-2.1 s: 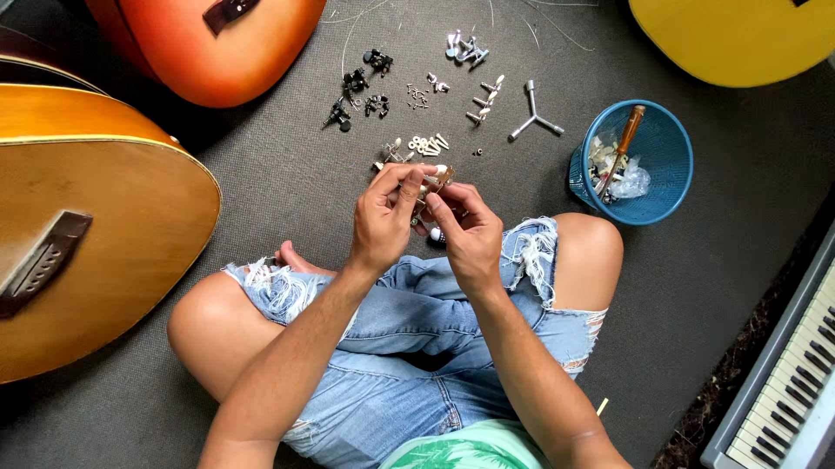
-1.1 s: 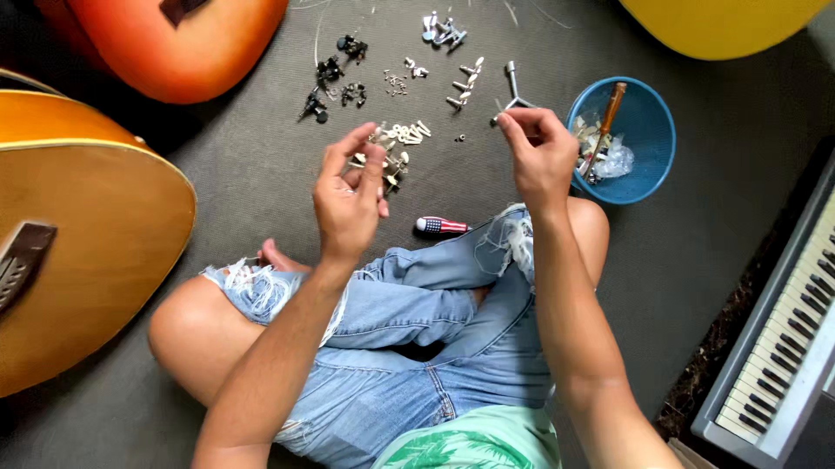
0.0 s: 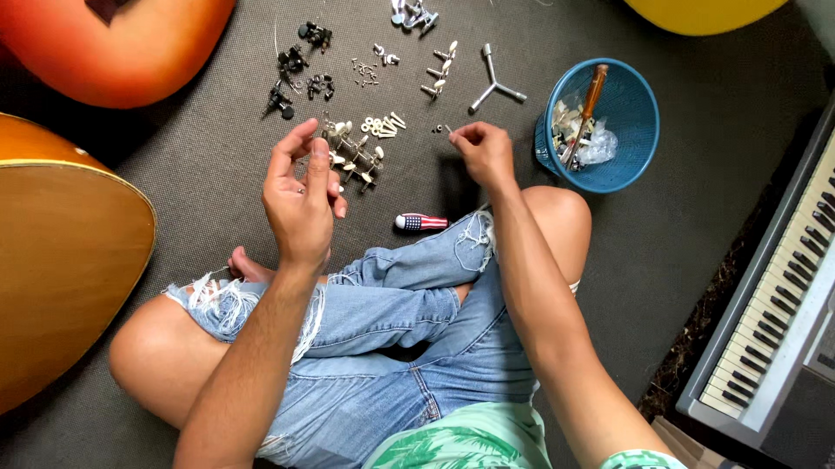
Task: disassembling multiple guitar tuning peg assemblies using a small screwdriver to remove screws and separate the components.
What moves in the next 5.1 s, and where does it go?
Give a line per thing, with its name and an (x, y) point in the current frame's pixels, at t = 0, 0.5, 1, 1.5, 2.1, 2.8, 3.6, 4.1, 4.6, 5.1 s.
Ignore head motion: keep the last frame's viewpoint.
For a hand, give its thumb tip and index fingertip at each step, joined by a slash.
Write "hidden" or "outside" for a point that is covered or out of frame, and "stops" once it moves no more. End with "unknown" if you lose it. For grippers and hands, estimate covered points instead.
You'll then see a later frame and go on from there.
metal tuning peg strip with white knobs: (321, 163) (322, 164) (339, 169) (376, 192) (386, 197) (392, 201) (392, 208) (387, 207) (381, 217) (374, 209)
small metal tuner post: (447, 129) (438, 139) (432, 145) stops
left hand: (319, 146)/(312, 125) (321, 148)/(314, 127) (326, 147)/(335, 129) (368, 167)/(384, 155) (374, 182)/(397, 169) (374, 185)/(392, 171) (401, 203)/(400, 186) (399, 207)/(398, 186) (381, 192)/(395, 192) (373, 180)/(406, 178)
right hand: (451, 136)/(454, 133) (446, 145)/(446, 139) (439, 135)/(438, 124) (401, 171)/(392, 160) (418, 168)/(411, 163) (422, 172)/(406, 167) (431, 188)/(409, 194) (431, 189)/(411, 201) (399, 196)/(391, 217) (405, 189)/(397, 193)

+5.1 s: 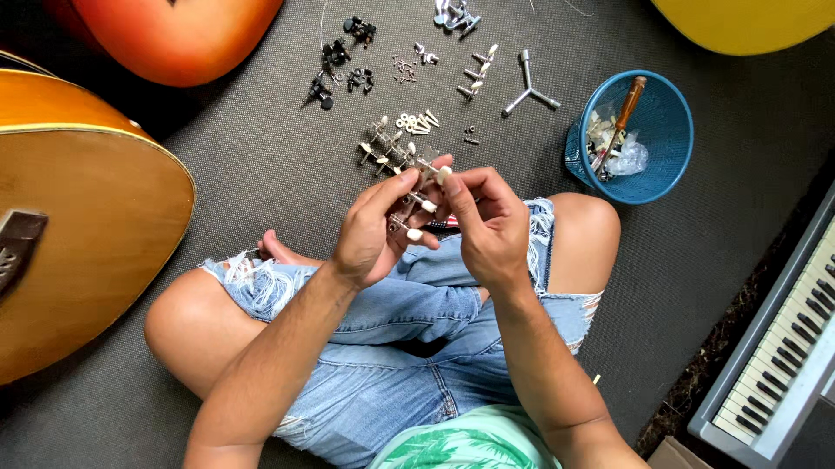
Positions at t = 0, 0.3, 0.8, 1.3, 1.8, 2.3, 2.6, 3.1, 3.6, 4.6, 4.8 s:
metal tuning peg strip with white knobs: (414, 198) (412, 193) (422, 183) (430, 182) (435, 181) (424, 178) (419, 171) (420, 155) (426, 157) (412, 157) (409, 154)
American flag screwdriver: (446, 223) (446, 223) (446, 223) (446, 223) (446, 223) (444, 222) (440, 215) (511, 194) (509, 193) (485, 203) (476, 200)
left hand: (415, 169)/(446, 170) (411, 168)/(445, 176) (412, 185)/(432, 147) (425, 191)/(438, 150) (438, 195)/(430, 145) (431, 193)/(417, 138) (433, 187)/(416, 137) (405, 158)/(411, 140) (414, 163)/(413, 145) (401, 155)/(401, 138) (397, 154)/(398, 139)
right hand: (447, 180)/(437, 184) (451, 171)/(440, 182) (468, 162)/(451, 169) (446, 189)/(453, 163) (447, 185)/(453, 150) (439, 234)/(437, 212) (427, 228)/(429, 208) (531, 190)/(544, 171) (533, 202)/(548, 179) (494, 208)/(502, 187) (480, 212)/(494, 184)

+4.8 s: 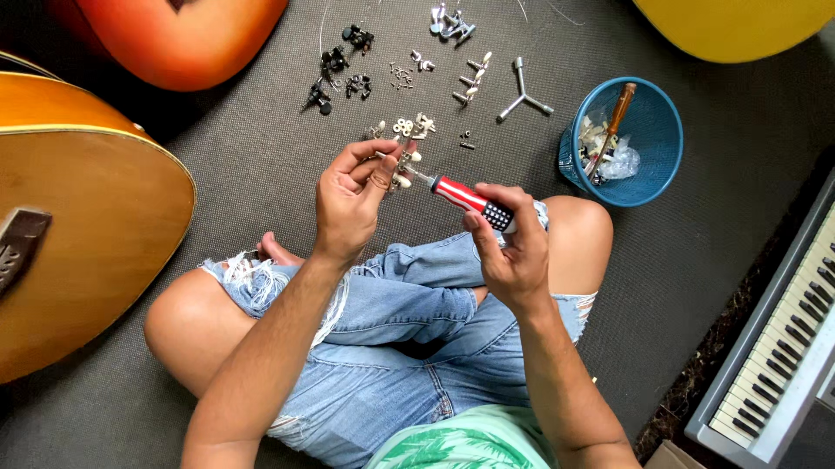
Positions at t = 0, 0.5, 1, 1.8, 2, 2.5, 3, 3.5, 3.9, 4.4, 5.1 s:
metal tuning peg strip with white knobs: (403, 158) (408, 168) (415, 176) (407, 171) (412, 171) (395, 181) (397, 189) (403, 187) (397, 190) (393, 189) (413, 181)
American flag screwdriver: (466, 199) (469, 207) (476, 208) (467, 204) (470, 218) (438, 232) (439, 244) (445, 239) (438, 243) (438, 246) (459, 233)
left hand: (392, 157)/(393, 143) (401, 165)/(402, 152) (407, 169)/(411, 159) (398, 164)/(400, 154) (402, 160)/(412, 146) (383, 167)/(401, 168) (386, 177)/(404, 181) (391, 178)/(408, 182) (384, 177)/(401, 180) (382, 181)/(399, 185) (407, 180)/(426, 168)
right hand: (472, 214)/(485, 185) (486, 212)/(484, 197) (489, 208)/(490, 196) (477, 213)/(481, 190) (461, 226)/(467, 204) (441, 235)/(429, 231) (428, 247)/(426, 228) (436, 250)/(439, 221) (451, 238)/(422, 224) (428, 245)/(421, 226) (452, 242)/(449, 209)

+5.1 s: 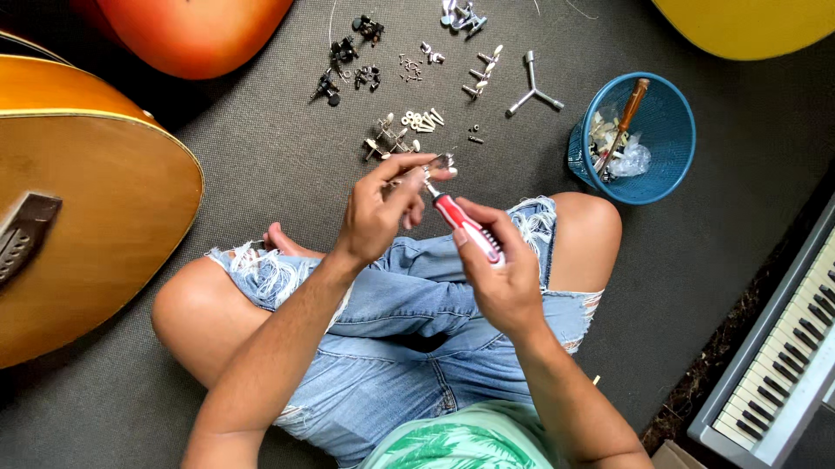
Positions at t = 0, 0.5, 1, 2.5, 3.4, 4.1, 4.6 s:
metal tuning peg strip with white knobs: (420, 173) (434, 183) (425, 184) (438, 200) (431, 200) (420, 208) (429, 217)
American flag screwdriver: (466, 225) (486, 219) (481, 216) (488, 231) (481, 233) (465, 232) (467, 226)
left hand: (414, 172)/(433, 160) (432, 190)/(453, 164) (423, 186)/(444, 159) (434, 205)/(452, 175) (427, 207)/(447, 180) (417, 217)/(435, 188) (426, 225)/(445, 199)
right hand: (458, 235)/(455, 201) (485, 209)/(476, 194) (474, 212)/(470, 196) (480, 247)/(465, 205) (468, 245)/(459, 215) (458, 240)/(452, 216) (475, 237)/(458, 228)

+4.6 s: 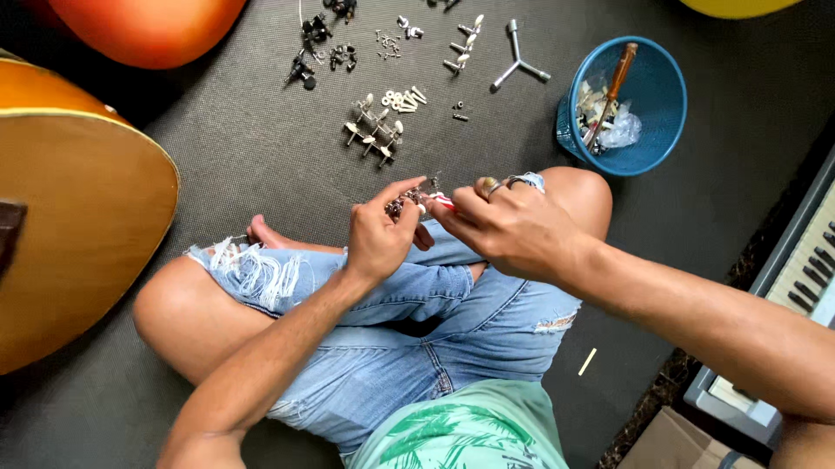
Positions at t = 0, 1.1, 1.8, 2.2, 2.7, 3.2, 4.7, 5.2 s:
metal tuning peg strip with white knobs: (411, 197) (416, 185) (411, 174) (406, 171) stops
American flag screwdriver: (449, 205) (455, 198) (456, 188) (453, 190) stops
left hand: (409, 206)/(426, 178) (410, 195)/(429, 167) (411, 189)/(426, 159) (403, 183)/(418, 153) (402, 184)/(417, 152) (404, 185)/(416, 154) (402, 181)/(415, 151) (398, 181)/(412, 147)
right hand: (458, 216)/(440, 207) (446, 217)/(452, 172) (452, 206)/(463, 161) (449, 201)/(459, 155) (445, 204)/(466, 154) (449, 202)/(467, 151) (454, 202)/(474, 152) (449, 198)/(459, 155)

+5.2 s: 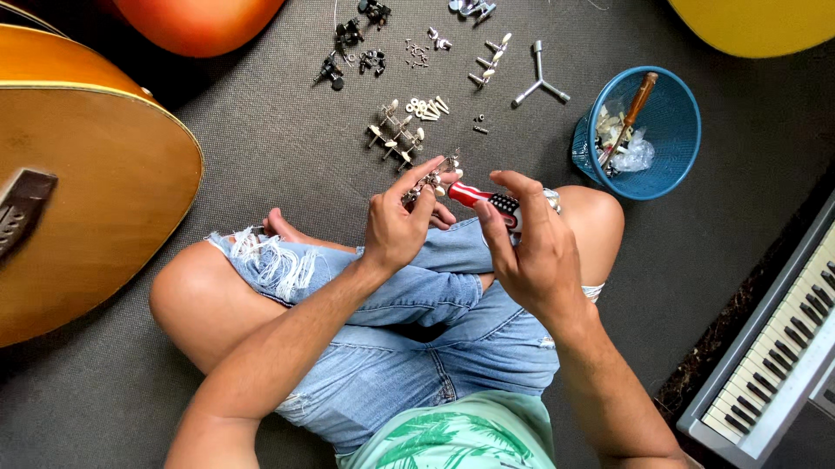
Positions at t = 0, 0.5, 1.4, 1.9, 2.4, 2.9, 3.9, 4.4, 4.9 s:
metal tuning peg strip with white knobs: (429, 180) (429, 179) (428, 177) (442, 182) (448, 177) (358, 105) (294, 81) stops
American flag screwdriver: (483, 201) (483, 202) (487, 201) (548, 206) (499, 202) (520, 157) (448, 203) stops
left hand: (426, 188)/(443, 157) (424, 188)/(440, 157) (423, 186)/(441, 154) (436, 198)/(457, 159) (441, 203)/(456, 152) (353, 131)/(356, 81) (292, 111)/(286, 58) (295, 108)/(287, 57) (298, 105)/(288, 56)
right hand: (479, 208)/(493, 168) (476, 216)/(502, 166) (483, 210)/(501, 181) (514, 190)/(526, 192) (458, 190)/(478, 185) (501, 154)/(508, 137) (532, 109)/(534, 99) (513, 111)/(514, 114) (484, 114)/(481, 117)

